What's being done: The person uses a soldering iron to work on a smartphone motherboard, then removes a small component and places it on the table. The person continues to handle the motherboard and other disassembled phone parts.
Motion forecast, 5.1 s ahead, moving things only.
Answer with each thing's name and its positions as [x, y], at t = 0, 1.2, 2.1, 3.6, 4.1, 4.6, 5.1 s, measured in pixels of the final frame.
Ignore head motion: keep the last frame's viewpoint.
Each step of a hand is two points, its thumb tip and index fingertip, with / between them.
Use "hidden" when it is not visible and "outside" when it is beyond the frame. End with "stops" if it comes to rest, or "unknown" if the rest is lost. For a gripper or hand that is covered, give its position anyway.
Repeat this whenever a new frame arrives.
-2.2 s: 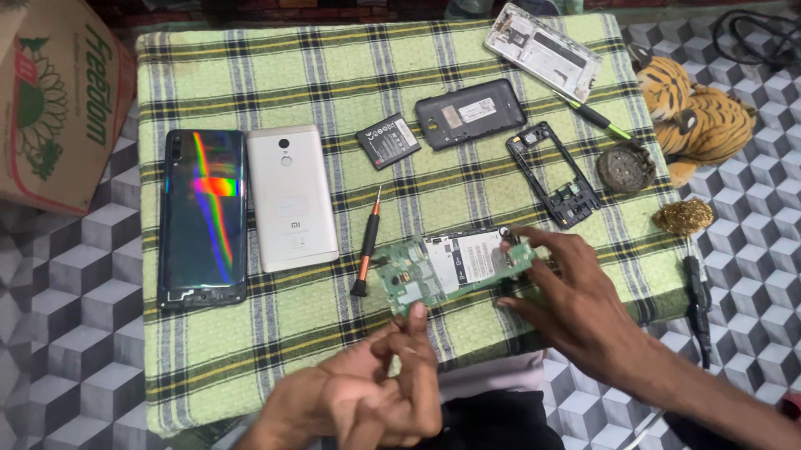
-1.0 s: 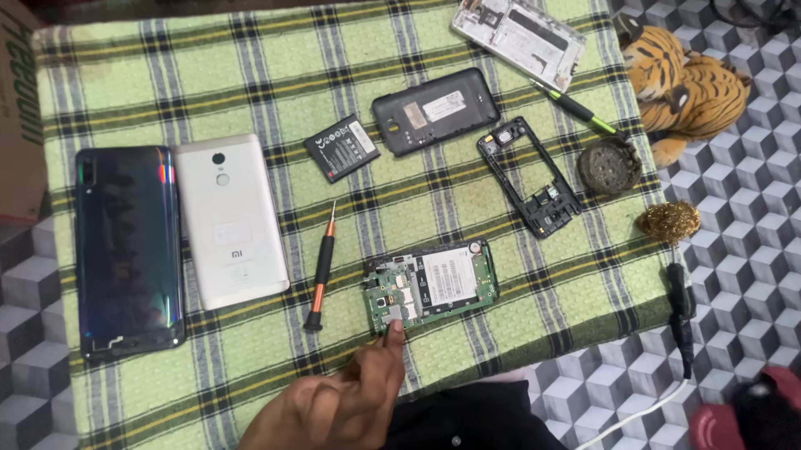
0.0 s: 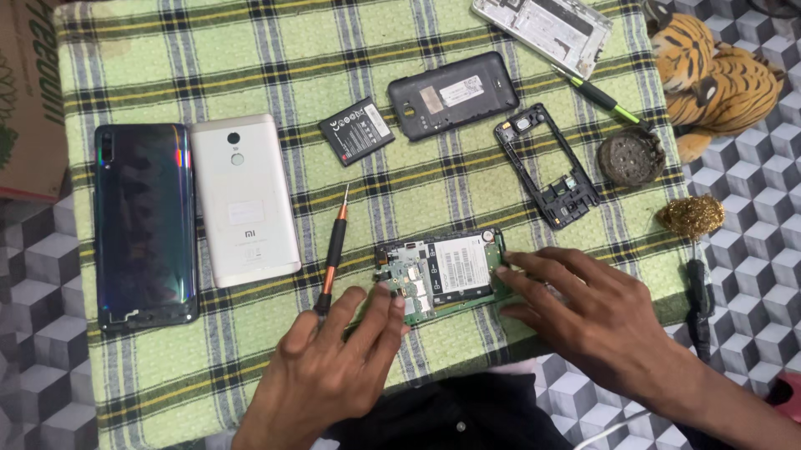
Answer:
green smartphone motherboard: [414, 279] [443, 269] [456, 245] [433, 269] stops
left hand: [388, 329]/[388, 307] [417, 323]/[391, 248] [390, 297]/[373, 242] [376, 316]/[376, 262] [380, 312]/[369, 274] [377, 315]/[371, 274] [374, 302]/[384, 266]
right hand: [511, 314]/[501, 271] [551, 266]/[532, 275] [612, 257]/[574, 254] [534, 272]/[510, 259] [456, 330]/[448, 223] [448, 320]/[433, 241] [449, 316]/[436, 242]

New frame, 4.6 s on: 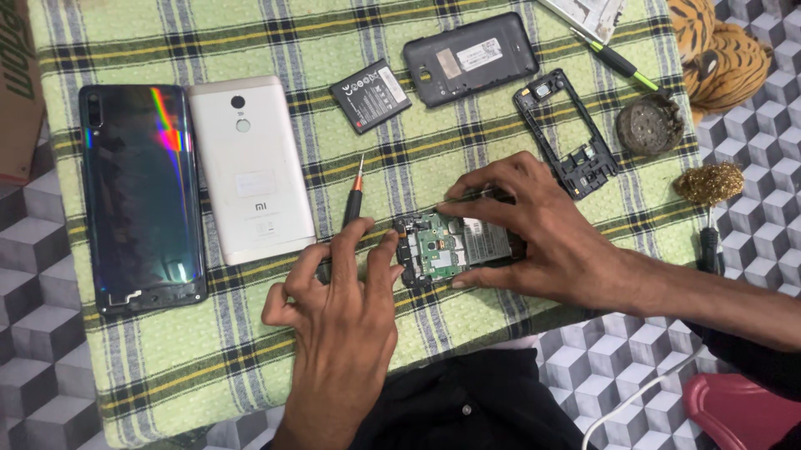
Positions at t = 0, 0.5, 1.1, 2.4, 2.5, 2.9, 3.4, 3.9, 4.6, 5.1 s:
green smartphone motherboard: [442, 245] [442, 247] [450, 245] [449, 250] [453, 250] [461, 237] [457, 242] [463, 243] [444, 245] [445, 248]
left hand: [391, 291]/[385, 249] [386, 278]/[398, 240] [386, 276]/[401, 242] [380, 282]/[395, 244] [381, 284]/[396, 246] [384, 285]/[404, 246] [373, 237]/[403, 220] [407, 236]/[409, 235] [413, 232]/[410, 227] [415, 237]/[410, 228]
right hand: [463, 295]/[446, 214] [464, 290]/[449, 215] [469, 283]/[455, 205] [472, 290]/[452, 214] [477, 290]/[455, 213] [490, 278]/[467, 199] [482, 273]/[460, 207] [485, 271]/[464, 207] [471, 287]/[449, 216] [470, 293]/[453, 224]

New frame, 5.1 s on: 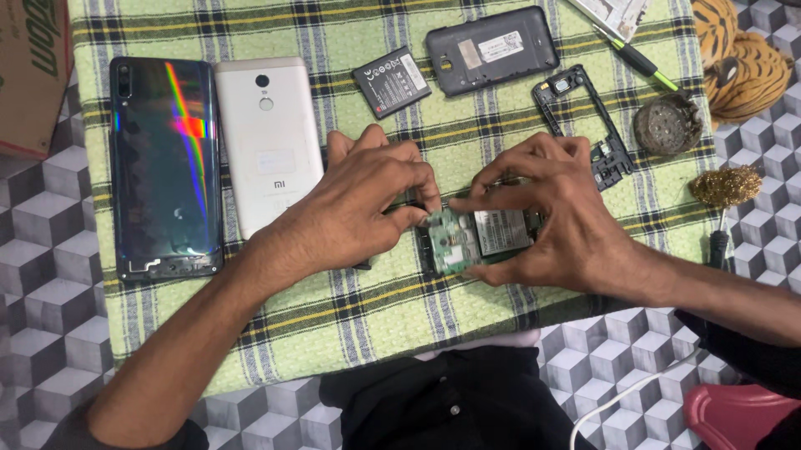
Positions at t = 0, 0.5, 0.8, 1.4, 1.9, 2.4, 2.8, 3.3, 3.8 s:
green smartphone motherboard: [456, 239] [457, 244] [465, 239] [474, 241] [484, 240] [459, 242] [467, 239] [472, 245] [465, 246]
left hand: [427, 225]/[422, 217] [430, 228]/[422, 219] [433, 231]/[429, 218] [432, 228]/[426, 222] [434, 230]/[430, 223] [433, 223]/[429, 220] [437, 224]/[430, 213] [435, 226]/[435, 229] [436, 227]/[422, 228]
right hand: [478, 284]/[464, 216] [483, 280]/[464, 210] [490, 277]/[476, 209] [497, 277]/[486, 209] [506, 270]/[496, 201] [479, 276]/[467, 206] [494, 269]/[483, 203] [503, 276]/[486, 212] [492, 275]/[475, 213]

